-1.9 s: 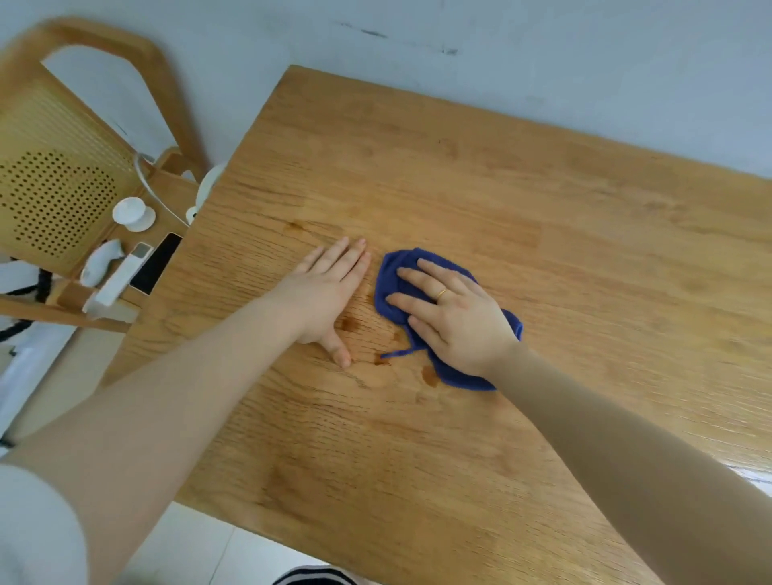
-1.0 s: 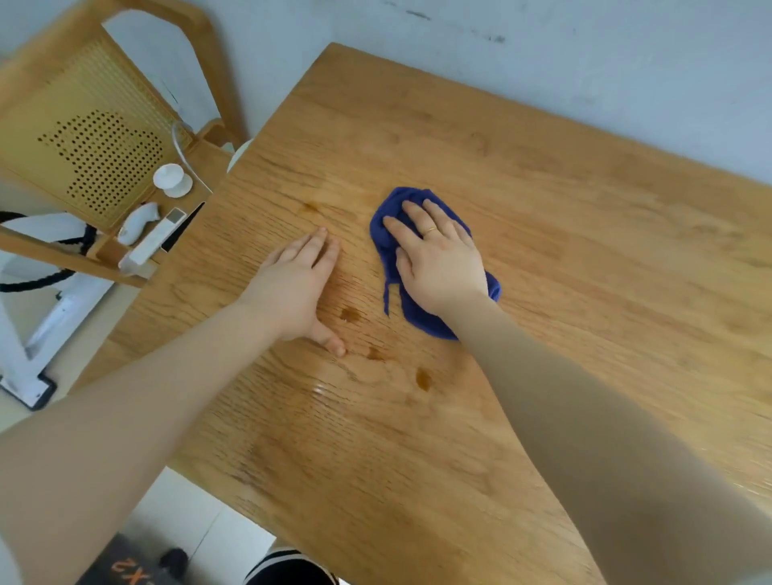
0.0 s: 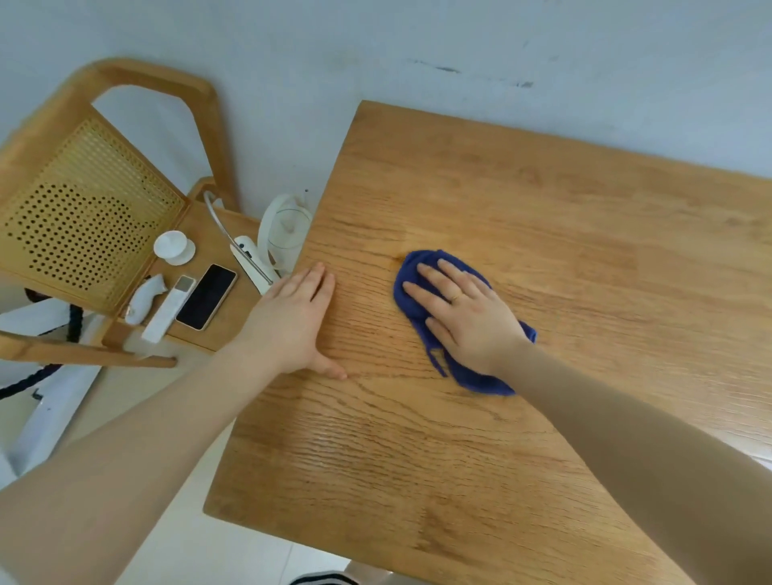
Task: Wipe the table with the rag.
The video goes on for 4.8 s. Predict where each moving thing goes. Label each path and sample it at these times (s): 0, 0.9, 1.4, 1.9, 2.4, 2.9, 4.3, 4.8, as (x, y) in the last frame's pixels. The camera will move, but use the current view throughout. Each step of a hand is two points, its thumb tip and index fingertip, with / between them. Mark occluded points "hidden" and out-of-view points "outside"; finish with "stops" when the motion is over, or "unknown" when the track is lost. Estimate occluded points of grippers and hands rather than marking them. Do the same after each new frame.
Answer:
blue cloth rag: (458, 321) (383, 277) (339, 272) (363, 270) (439, 279) (363, 287) (451, 338) (466, 332)
left hand: (355, 374)/(335, 259) (335, 362)/(322, 256) (288, 350)/(262, 260) (332, 357)/(291, 255) (337, 374)/(304, 273) (328, 356)/(289, 255) (388, 386)/(361, 275) (382, 390)/(359, 277)
right hand: (428, 313)/(409, 280) (356, 265)/(343, 232) (305, 263)/(292, 242) (333, 255)/(323, 232) (409, 258)/(407, 233) (328, 271)/(318, 247) (420, 338)/(407, 310) (432, 322)/(425, 287)

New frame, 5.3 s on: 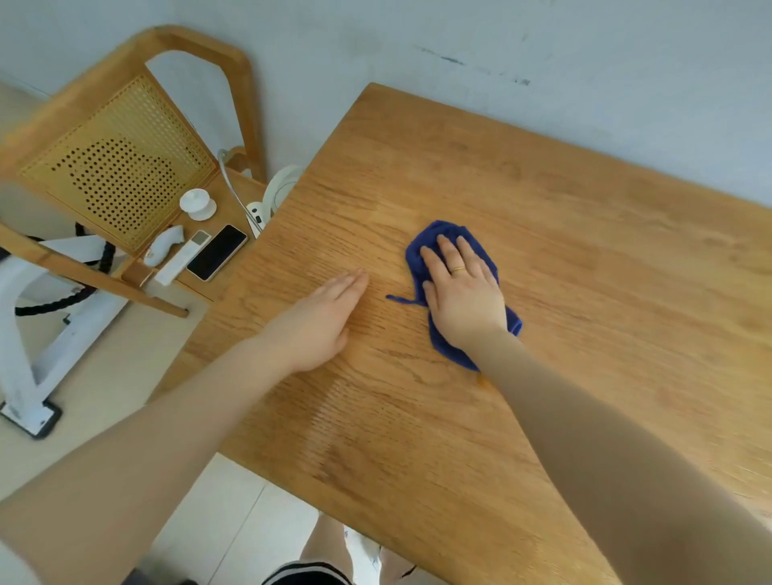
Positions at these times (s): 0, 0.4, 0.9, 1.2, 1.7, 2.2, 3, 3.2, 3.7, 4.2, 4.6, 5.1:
blue cloth rag: (458, 294) (477, 301) (546, 317) (504, 356) (547, 323) (548, 317) (584, 371) (593, 388) (609, 427) (632, 411) (651, 350) (697, 368)
left hand: (348, 322)/(366, 259) (407, 341)/(404, 269) (429, 403)/(433, 294) (428, 406)/(432, 296) (429, 403)/(435, 294) (429, 403)/(435, 294) (503, 423)/(492, 314) (543, 416)/(526, 304) (550, 418)/(522, 307) (546, 421)/(519, 309) (552, 418)/(532, 306) (608, 429)/(604, 317)
right hand: (426, 278)/(426, 245) (450, 288)/(442, 264) (519, 297)/(508, 272) (471, 342)/(465, 312) (511, 301)/(525, 269) (526, 288)/(532, 265) (558, 347)/(557, 319) (566, 369)/(553, 340) (576, 412)/(560, 376) (600, 393)/(584, 360) (624, 325)/(620, 294) (669, 341)/(661, 312)

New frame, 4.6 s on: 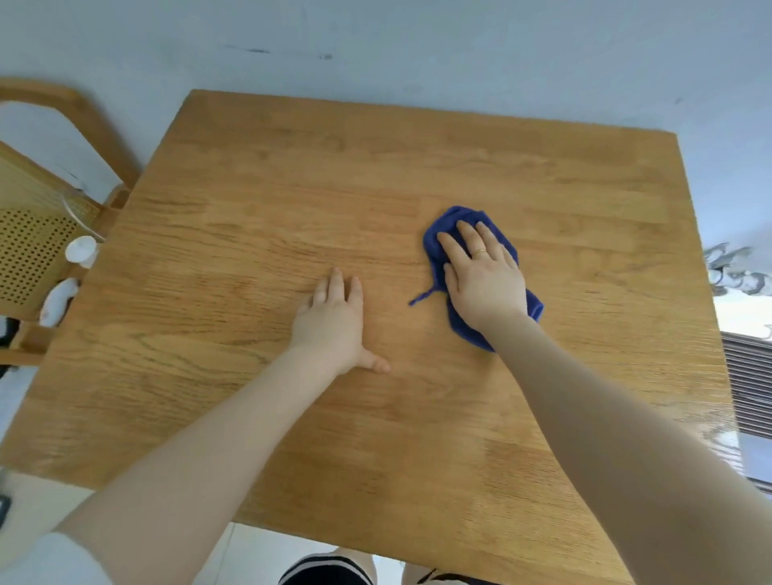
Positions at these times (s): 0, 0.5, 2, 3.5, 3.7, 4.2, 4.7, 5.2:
blue cloth rag: (479, 277) (519, 283) (583, 358) (677, 390) (671, 421) (674, 539) (642, 542) (585, 512)
left hand: (394, 362)/(360, 265) (445, 358)/(427, 258) (497, 358)/(466, 285) (552, 424)/(537, 319) (553, 423)/(535, 317) (557, 422)/(549, 322) (490, 560)/(483, 423) (477, 555)/(465, 428)
right hand: (448, 261)/(444, 234) (489, 265)/(484, 241) (557, 353)/(532, 319) (643, 371)/(645, 332) (636, 414)/(621, 370) (630, 531)/(618, 475) (603, 520)/(599, 469) (540, 508)/(531, 450)

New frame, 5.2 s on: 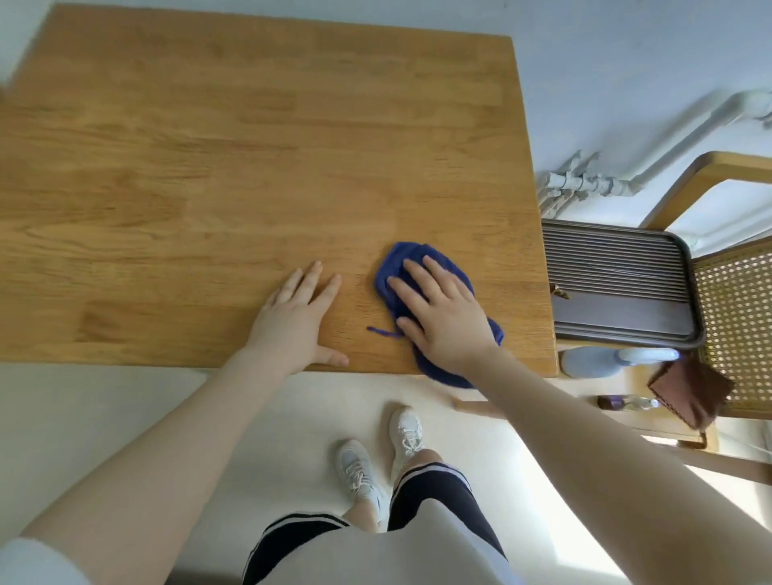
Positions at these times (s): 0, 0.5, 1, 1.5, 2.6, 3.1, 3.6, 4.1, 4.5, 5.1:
blue cloth rag: (434, 314) (405, 269) (402, 274) (372, 284) (304, 270) (262, 313) (223, 319) (211, 291) (179, 251) (143, 248)
left hand: (354, 358)/(339, 267) (351, 355)/(282, 258) (327, 361)/(283, 271) (312, 351)/(281, 275) (186, 329)/(158, 253) (185, 323)/(158, 252) (185, 324)/(156, 253) (99, 289)/(46, 240) (92, 311)/(25, 257) (41, 306)/(27, 252)
right hand: (400, 314)/(395, 280) (374, 266)/(360, 241) (366, 268)/(356, 237) (335, 276)/(322, 250) (266, 260)/(270, 235) (228, 312)/(226, 290) (178, 345)/(188, 313) (164, 296)/(178, 267) (135, 252)/(126, 221) (97, 248)/(101, 211)

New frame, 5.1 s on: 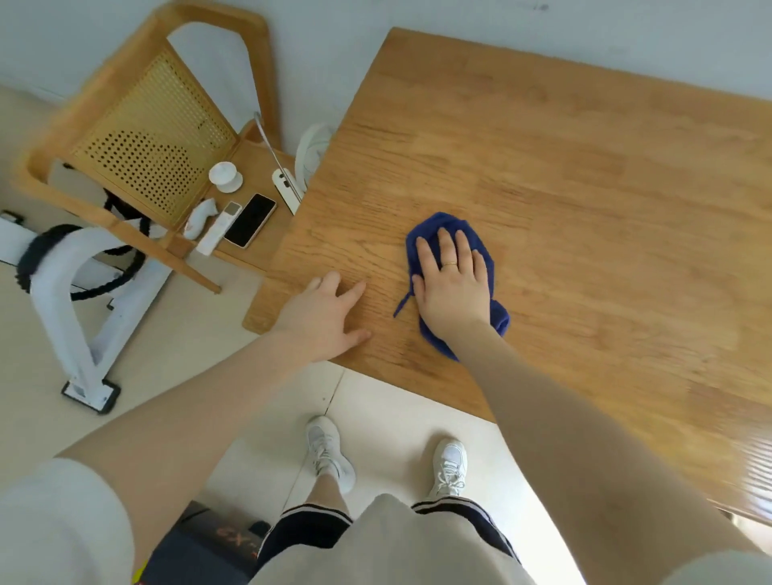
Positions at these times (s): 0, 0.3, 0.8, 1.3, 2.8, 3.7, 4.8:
blue cloth rag: (454, 286) (407, 343) (342, 328) (333, 327) (286, 324) (361, 132) (372, 115)
left hand: (374, 323)/(364, 267) (322, 314)/(343, 279) (292, 304)/(294, 243) (257, 282)/(289, 243) (225, 268)/(261, 228) (305, 89)/(333, 77) (368, 44)/(407, 34)
right hand: (417, 277)/(423, 241) (372, 354)/(368, 324) (309, 331)/(320, 307) (306, 338)/(303, 309) (254, 343)/(259, 298) (349, 113)/(356, 77) (367, 119)/(385, 73)

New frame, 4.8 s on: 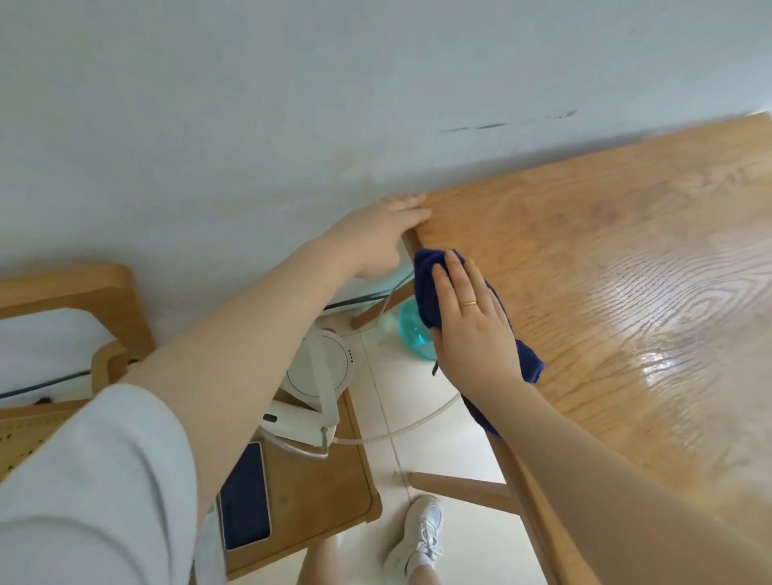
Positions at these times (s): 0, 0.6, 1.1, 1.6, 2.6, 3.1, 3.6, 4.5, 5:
blue cloth rag: (470, 337) (491, 376) (543, 499) outside outside outside outside outside outside
left hand: (383, 239)/(429, 202) (400, 240)/(429, 190) (453, 356)/(498, 318) (470, 420)/(502, 347) (516, 554)/(559, 492) outside outside/(728, 578) outside/(766, 549) outside
right hand: (444, 335)/(444, 272) (458, 375)/(451, 311) (507, 492)/(503, 427) outside/(554, 534) outside outside outside outside outside

